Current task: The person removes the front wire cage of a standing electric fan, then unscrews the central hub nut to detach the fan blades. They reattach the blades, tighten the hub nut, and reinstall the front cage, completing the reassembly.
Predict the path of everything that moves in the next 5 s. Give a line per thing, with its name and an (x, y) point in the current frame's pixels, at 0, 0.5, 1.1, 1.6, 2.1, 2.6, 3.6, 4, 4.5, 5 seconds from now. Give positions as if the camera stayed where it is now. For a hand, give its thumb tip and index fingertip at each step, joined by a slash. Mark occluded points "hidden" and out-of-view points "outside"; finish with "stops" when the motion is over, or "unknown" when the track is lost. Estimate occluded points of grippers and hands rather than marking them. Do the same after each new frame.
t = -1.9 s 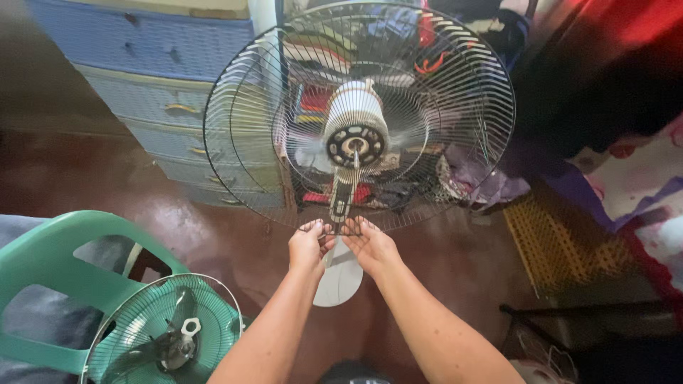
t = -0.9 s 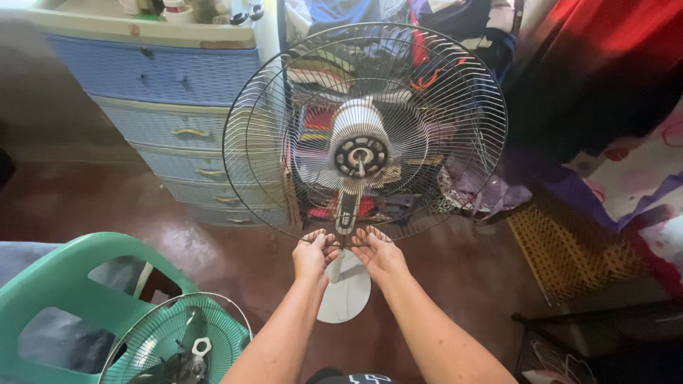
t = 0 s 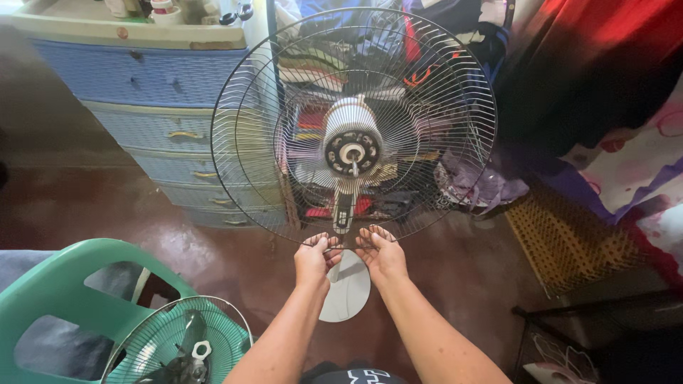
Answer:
left hand: (323, 238)/(325, 235) (321, 239)/(323, 235) (332, 241)/(335, 239) (320, 241)/(319, 236) (324, 237)/(323, 231) (322, 233)/(319, 231) (316, 233)/(313, 229) (314, 232)/(310, 227) (322, 237)/(320, 233) (312, 233)/(311, 229)
right hand: (373, 234)/(374, 229) (375, 232)/(376, 225) (389, 227)/(389, 219) (384, 229)/(385, 223) (372, 236)/(374, 229) (370, 234)/(373, 225) (375, 231)/(377, 223) (377, 229)/(378, 222) stops

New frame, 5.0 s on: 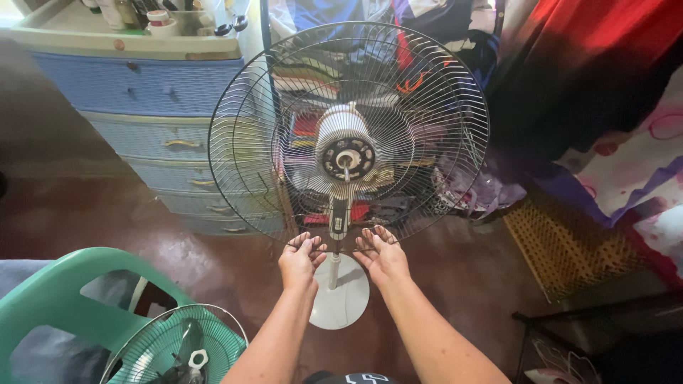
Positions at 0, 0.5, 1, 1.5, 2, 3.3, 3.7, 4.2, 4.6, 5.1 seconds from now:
right hand: (376, 235)/(378, 230) (373, 238)/(374, 232) (377, 235)/(378, 228) (378, 234)/(380, 229) (378, 236)/(381, 231) (378, 234)/(378, 227) (383, 233)/(386, 227) (390, 231)/(392, 224) stops

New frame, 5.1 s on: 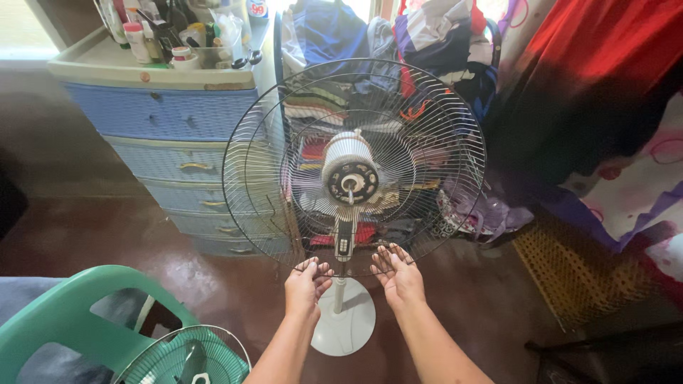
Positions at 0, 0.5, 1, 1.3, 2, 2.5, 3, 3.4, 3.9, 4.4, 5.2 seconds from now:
left hand: (312, 263)/(315, 260) (314, 264)/(315, 261) (312, 264)/(313, 259) (309, 265)/(310, 259) (305, 263)/(306, 258) (314, 266)/(314, 260) (308, 267)/(309, 261) (299, 259)/(298, 255) (303, 255)/(302, 250) (298, 252)/(297, 249) (310, 260)/(310, 259)
right hand: (393, 255)/(393, 248) (388, 257)/(389, 251) (387, 258)/(389, 252) (385, 261)/(385, 254) (386, 259)/(388, 252) (396, 257)/(396, 249) (390, 259)/(390, 251) (384, 260)/(386, 251) (376, 263)/(378, 255) (380, 265)/(381, 255) (382, 261)/(385, 253)

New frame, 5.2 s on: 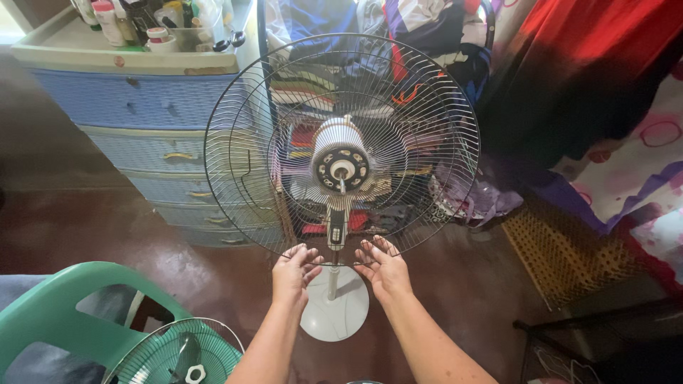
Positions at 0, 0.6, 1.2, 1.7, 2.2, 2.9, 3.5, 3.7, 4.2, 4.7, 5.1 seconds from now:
left hand: (302, 248)/(302, 247) (304, 252)/(304, 247) (300, 250)/(302, 245) (297, 249)/(299, 246) (292, 248)/(292, 243) (291, 250)/(288, 244) (291, 246)/(289, 240) (287, 245)/(285, 240) (284, 243)/(282, 237) (291, 247)/(288, 240) (292, 248)/(290, 241)

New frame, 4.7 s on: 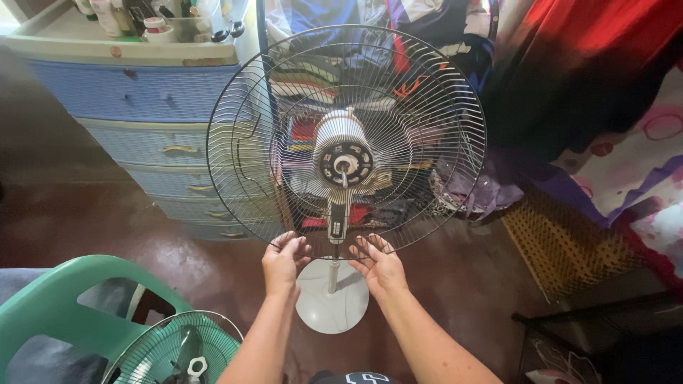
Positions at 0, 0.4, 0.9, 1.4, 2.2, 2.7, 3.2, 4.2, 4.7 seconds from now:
black wire fan cage: (346, 164) (343, 163) (344, 161) (345, 163) (339, 163) (342, 167) (342, 170) (337, 173) (340, 177)
left hand: (292, 240)/(289, 233) (293, 241)/(291, 233) (286, 237)/(284, 230) (288, 234)/(286, 228) (284, 238)/(283, 232) (284, 245)/(284, 238) (283, 250)/(284, 243) (279, 260)/(280, 251) (283, 261)/(284, 253)
right hand: (370, 245)/(372, 238) (376, 240)/(377, 231) (371, 240)/(374, 234) (371, 242)/(375, 237) (372, 244)/(373, 237) (373, 252)/(375, 244) (375, 256)/(377, 246) (376, 257)/(373, 244) (380, 259)/(377, 245)

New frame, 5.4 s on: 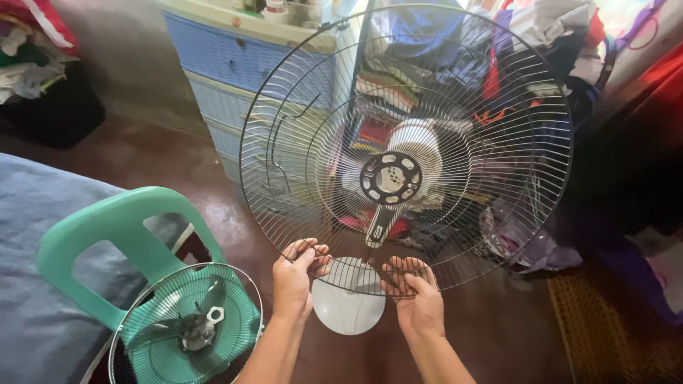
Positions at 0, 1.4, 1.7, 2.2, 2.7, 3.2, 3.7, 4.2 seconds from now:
black wire fan cage: (391, 177) (348, 180) (336, 181) (306, 183) (297, 182) (275, 174) (254, 170) (230, 166)
left hand: (312, 249)/(314, 241) (280, 264)/(282, 256) (273, 267)/(276, 259) (253, 278)/(255, 269) (244, 276)/(245, 267) (235, 274)/(237, 266) (219, 275)/(220, 266) (201, 275)/(202, 266)
right hand: (409, 276)/(410, 262) (383, 276)/(382, 261) (377, 275)/(375, 260) (358, 272)/(354, 256) (353, 265)/(347, 246) (331, 260)/(325, 240) (314, 253)/(308, 233) (295, 248)/(289, 231)

